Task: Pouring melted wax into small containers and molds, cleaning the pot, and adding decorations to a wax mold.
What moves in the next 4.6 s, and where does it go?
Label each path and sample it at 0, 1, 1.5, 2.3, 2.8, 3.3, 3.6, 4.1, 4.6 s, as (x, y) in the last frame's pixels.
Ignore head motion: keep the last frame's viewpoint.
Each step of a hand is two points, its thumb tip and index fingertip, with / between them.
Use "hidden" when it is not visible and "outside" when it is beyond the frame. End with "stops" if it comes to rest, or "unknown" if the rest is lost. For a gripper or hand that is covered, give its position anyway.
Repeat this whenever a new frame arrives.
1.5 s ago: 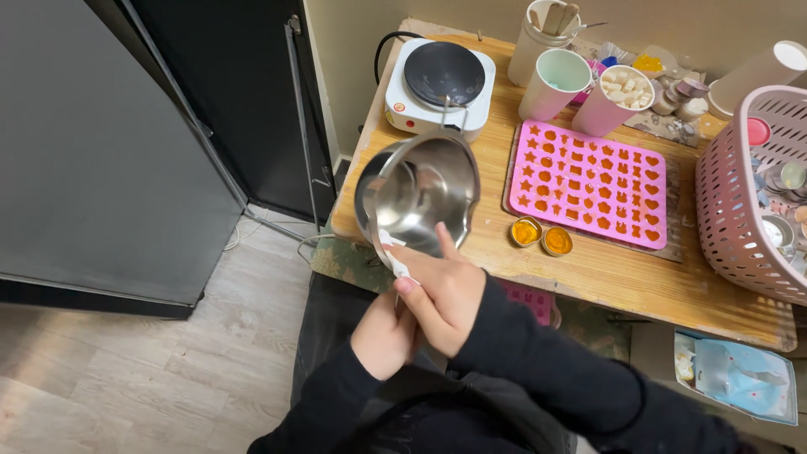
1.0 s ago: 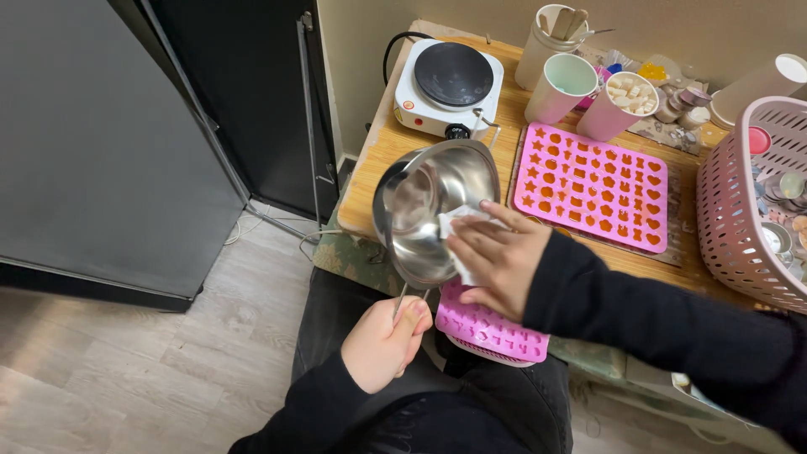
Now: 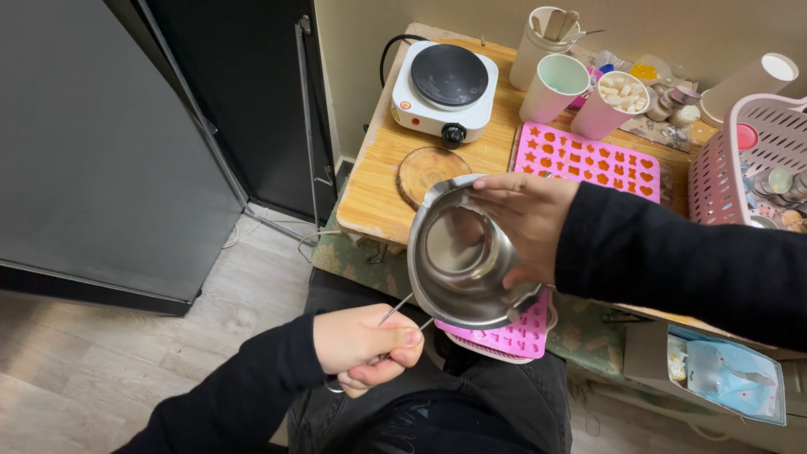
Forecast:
steel melting pot with wire handle: (472, 250) (494, 241) (492, 221) (466, 209) (471, 217) (479, 220) (468, 209) (474, 207) (505, 250)
white paper tissue: (498, 226) (478, 215) (462, 201) (444, 233) (446, 202) (490, 254) (531, 204) (487, 194) (481, 214)
left hand: (419, 330)/(389, 356) (458, 328)/(449, 361) (466, 323)/(457, 357) (458, 321)/(450, 355) (457, 322)/(447, 356) (449, 314)/(439, 348) (446, 293)/(435, 323) (452, 289)/(439, 319) (464, 329)/(439, 357)
right hand: (517, 289)/(463, 193) (482, 253)/(468, 217) (469, 295)/(436, 226) (471, 283)/(421, 246) (461, 290)/(421, 230) (539, 285)/(508, 269) (571, 166)/(577, 136) (498, 216)/(534, 156) (514, 180)/(521, 161)

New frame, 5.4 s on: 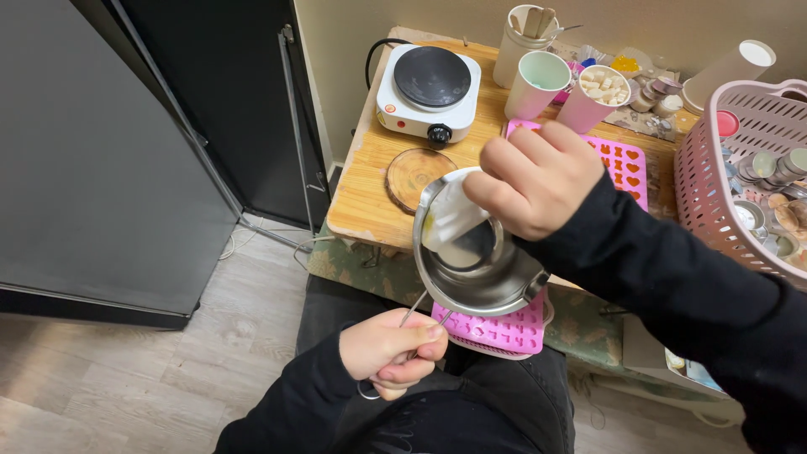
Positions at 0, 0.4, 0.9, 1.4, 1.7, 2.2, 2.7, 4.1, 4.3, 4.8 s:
steel melting pot with wire handle: (480, 243) (470, 232) (457, 214) (470, 217) (469, 233) (471, 225) (454, 223) (467, 245) stops
white paper tissue: (454, 212) (460, 209) (426, 247) (442, 192) (454, 241) (438, 230) (439, 250) (451, 231) (447, 236) (459, 260)
left hand: (442, 326)/(417, 355) (437, 320)/(417, 346) (428, 311)/(415, 340) (438, 328)/(427, 349) (431, 335)/(418, 354) (440, 326)/(438, 344) (426, 312)/(415, 345) (431, 336)/(407, 359) (433, 333)/(409, 358) (434, 335)/(413, 364)
right hand: (487, 190)/(474, 174) (492, 228)/(499, 213) (435, 297)/(434, 279) (404, 311)/(423, 214) (433, 325)/(470, 254) (430, 299)/(420, 250) (459, 345)/(457, 262) (484, 268)/(464, 232) (472, 296)/(434, 265) (497, 281)/(479, 260)

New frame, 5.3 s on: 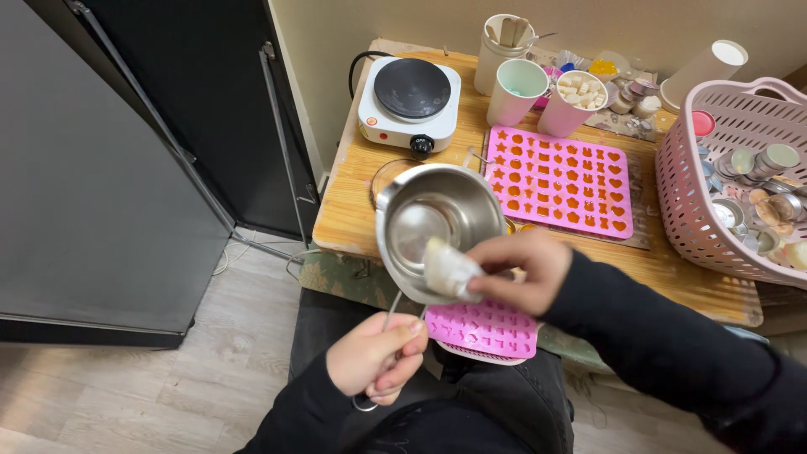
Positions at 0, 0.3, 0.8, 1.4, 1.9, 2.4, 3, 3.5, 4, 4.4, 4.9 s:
steel melting pot with wire handle: (441, 232) (402, 193) (410, 174) (414, 180) (365, 164) (374, 169) (392, 183) (411, 204) (421, 214) stops
white paper tissue: (450, 271) (555, 234) (575, 277) (542, 283) (422, 263) (427, 295) (423, 297) (457, 319) (495, 327) (507, 314) (525, 310)
round wood slice coaster: (396, 182) hidden hidden hidden (428, 196) (441, 215) (430, 235) hidden hidden hidden hidden
left hand: (418, 321)/(405, 352) (394, 277)/(384, 307) (397, 248)/(386, 273) (396, 251)/(384, 276) (357, 250)/(344, 283) (363, 256)/(350, 289) (376, 267)/(362, 298) (391, 282)/(373, 311) (399, 290)/(382, 319) (373, 262)/(422, 315) (362, 276)/(417, 330)
right hand: (480, 288)/(464, 276) (575, 242)/(561, 208) (595, 285)/(585, 254) (557, 291)/(550, 271) (431, 266)/(439, 258) (444, 299)/(447, 292) (442, 295)/(441, 289) (480, 322)/(476, 318) (524, 333)/(509, 331) (528, 324)/(518, 315) (544, 318)/(533, 295)

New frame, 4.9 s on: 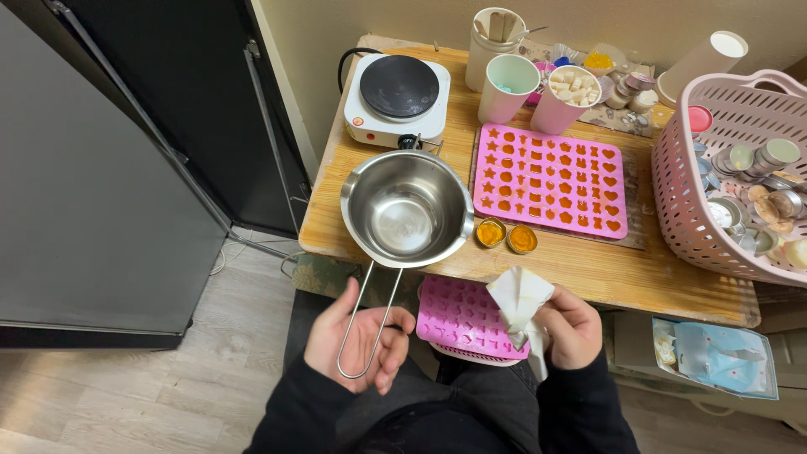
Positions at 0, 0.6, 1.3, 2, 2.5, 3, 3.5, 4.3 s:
white paper tissue: (521, 305) (531, 307) (598, 337) (650, 270) (663, 273) stops
left hand: (353, 279)/(410, 331) (531, 342)/(517, 296) (579, 318)/(581, 305) (598, 310)/(600, 289) (579, 341)/(583, 331) (522, 377)/(527, 372) (517, 383)/(522, 379) (511, 380)/(516, 377)
right hand: (540, 313)/(529, 291) (538, 313)/(542, 291) (605, 358)/(614, 322) (656, 286)/(663, 268) (644, 292)/(683, 278) (523, 273)/(548, 247) (510, 265)/(536, 242) (509, 262)/(536, 244)

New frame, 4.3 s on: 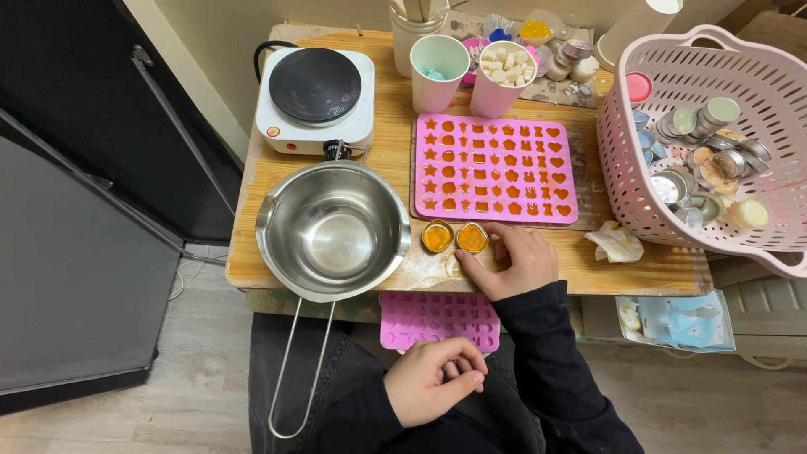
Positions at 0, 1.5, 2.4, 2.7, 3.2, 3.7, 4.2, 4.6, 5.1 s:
small round tin of orange wax: (472, 238) (457, 230) (465, 228) (476, 231) (481, 233) (476, 236) (484, 237) (503, 243) (582, 283)
left hand: (473, 378)/(479, 372) (473, 379)/(473, 372) (469, 380)/(469, 372) (469, 380)/(470, 373) (468, 380)/(469, 373) (466, 380)/(467, 373) (466, 380)/(466, 373) (478, 368)/(478, 361) (566, 265)/(577, 255)
right hand: (460, 253)/(485, 231) (452, 248)/(470, 217) (456, 247)/(476, 218) (469, 251)/(488, 220) (476, 251)/(494, 221) (470, 254)/(487, 225) (478, 254)/(497, 229) (495, 259)/(514, 236) (570, 298)/(595, 272)

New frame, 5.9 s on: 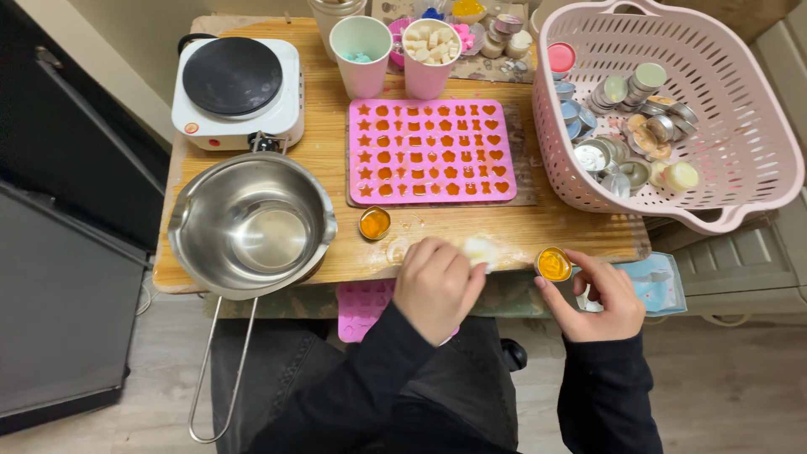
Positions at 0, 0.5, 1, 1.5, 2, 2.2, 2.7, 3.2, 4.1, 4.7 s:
white paper tissue: (478, 253) (431, 248) (421, 231) (415, 242) (414, 231) (415, 246) (427, 277) (456, 274) (454, 289) (437, 280)
small round tin of orange wax: (552, 265) (514, 259) (508, 261) (498, 257) (495, 261) (493, 261) (487, 265) (476, 275) (478, 270) (491, 263)
left hand: (484, 271)/(468, 269) (430, 266)/(432, 253) (414, 250)/(414, 247) (415, 261)/(411, 254) (414, 247)/(407, 238) (412, 259)/(407, 256) (412, 272)/(414, 261) (436, 261)/(449, 254) (431, 275)/(445, 271) (422, 284)/(428, 262)
right hand: (542, 279)/(567, 252) (507, 275)/(529, 248) (501, 277)/(520, 250) (491, 274)/(510, 245) (489, 277)/(506, 249) (488, 278)/(506, 249) (482, 284)/(498, 251) (476, 297)/(484, 260) (476, 290)/(487, 255) (484, 282)/(501, 250)

